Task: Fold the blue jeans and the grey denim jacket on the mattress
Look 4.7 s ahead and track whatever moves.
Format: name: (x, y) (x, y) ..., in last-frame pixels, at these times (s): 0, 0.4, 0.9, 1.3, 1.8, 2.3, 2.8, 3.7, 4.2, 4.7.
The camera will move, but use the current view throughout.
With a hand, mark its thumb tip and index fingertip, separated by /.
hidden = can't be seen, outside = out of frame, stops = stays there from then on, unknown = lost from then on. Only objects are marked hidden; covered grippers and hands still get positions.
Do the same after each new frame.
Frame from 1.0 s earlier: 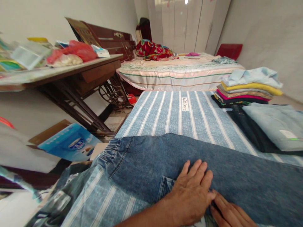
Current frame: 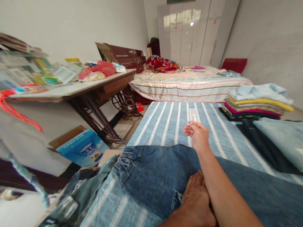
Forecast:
dark blue cargo jeans: (218, 183) (212, 177) (207, 178) stops
left hand: (217, 209)/(214, 175) (179, 152)/(182, 151) (173, 149)/(171, 149) (172, 148)/(171, 149) (173, 147)/(172, 148) stops
right hand: (189, 122)/(188, 124) (183, 134)/(182, 137) (180, 144)/(181, 149) (181, 148)/(181, 150) (181, 144)/(180, 146) (180, 144)/(179, 145) (180, 143)/(180, 145) (179, 146)/(178, 142) (180, 147)/(177, 140) (181, 140)/(178, 136)

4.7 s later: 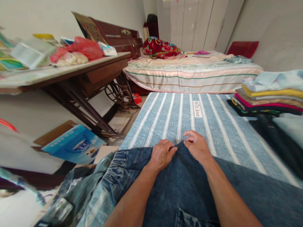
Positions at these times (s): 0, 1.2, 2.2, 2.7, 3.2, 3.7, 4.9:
left hand: (176, 148)/(174, 151) (179, 147)/(177, 149) (181, 146)/(179, 141) (159, 148)/(152, 147) (153, 149)/(144, 147) (151, 153)/(150, 147) (151, 173)/(151, 161)
right hand: (185, 142)/(182, 137) (184, 142)/(180, 135) (182, 141)/(181, 145) stops

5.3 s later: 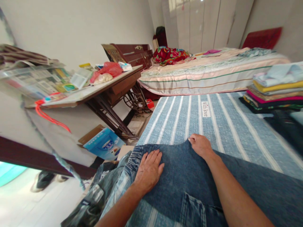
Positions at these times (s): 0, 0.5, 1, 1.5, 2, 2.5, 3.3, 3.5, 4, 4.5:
left hand: (162, 164)/(163, 155) (163, 163)/(162, 152) (165, 159)/(163, 148) (169, 156)/(168, 147) (196, 161)/(191, 145) (197, 162)/(192, 144) (176, 158)/(169, 143) (171, 157)/(162, 142) (170, 158)/(161, 144) (174, 164)/(166, 150)
right hand: (190, 139)/(190, 142) (190, 139)/(190, 143) (190, 139)/(190, 142) (189, 139)/(190, 142) (190, 139)/(190, 142) (187, 139)/(186, 141) (187, 141)/(187, 141) (186, 140)/(186, 140) (186, 139)/(186, 139) (183, 139)/(185, 135)

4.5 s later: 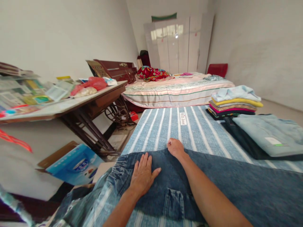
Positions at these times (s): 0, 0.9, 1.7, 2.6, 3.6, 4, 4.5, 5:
dark blue cargo jeans: (199, 180) (203, 182) (201, 178) (199, 173) (192, 175) (195, 173) (196, 174) (198, 174)
left hand: (158, 169)/(151, 158) (181, 158)/(175, 147) (182, 157)/(175, 146) (202, 153)/(197, 142) unknown
right hand: (166, 146)/(168, 143) (181, 169)/(178, 153) (190, 166)/(188, 151) (231, 171)/(231, 156) (270, 176)/(277, 164) (272, 178)/(278, 164) (272, 179)/(278, 165) (280, 178)/(284, 164)

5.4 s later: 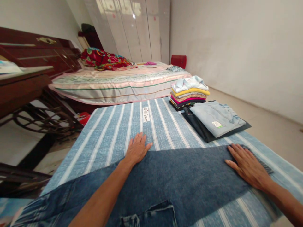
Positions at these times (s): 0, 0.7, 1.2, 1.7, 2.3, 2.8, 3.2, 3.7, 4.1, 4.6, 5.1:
dark blue cargo jeans: (164, 183) (165, 185) (165, 184) (167, 183) (168, 183) (169, 185) (170, 183) stops
left hand: (150, 143)/(146, 137) (152, 145)/(146, 136) (152, 144)/(146, 136) (149, 141)/(144, 135) (145, 143)/(139, 137) (147, 144)/(140, 137) (135, 140)/(133, 136) (139, 167)/(134, 154) stops
right hand: (226, 163)/(228, 148) (230, 166)/(228, 149) (229, 165)/(228, 149) (233, 166)/(225, 155) (236, 165)/(226, 159) (239, 166)/(227, 163) (239, 167)/(226, 163) (240, 167)/(227, 163) (241, 169)/(227, 162) (239, 167)/(227, 164) (238, 166)/(224, 162)

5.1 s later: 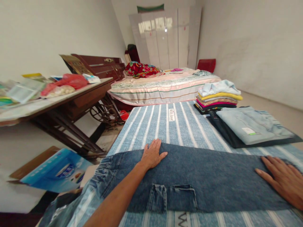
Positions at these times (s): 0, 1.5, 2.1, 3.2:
left hand: (166, 152)/(161, 141) (170, 152)/(165, 142) (169, 151)/(164, 142) (174, 153)/(168, 141)
right hand: (274, 178)/(255, 171) (272, 182)/(257, 173) (273, 181)/(256, 172) (263, 172)/(257, 163)

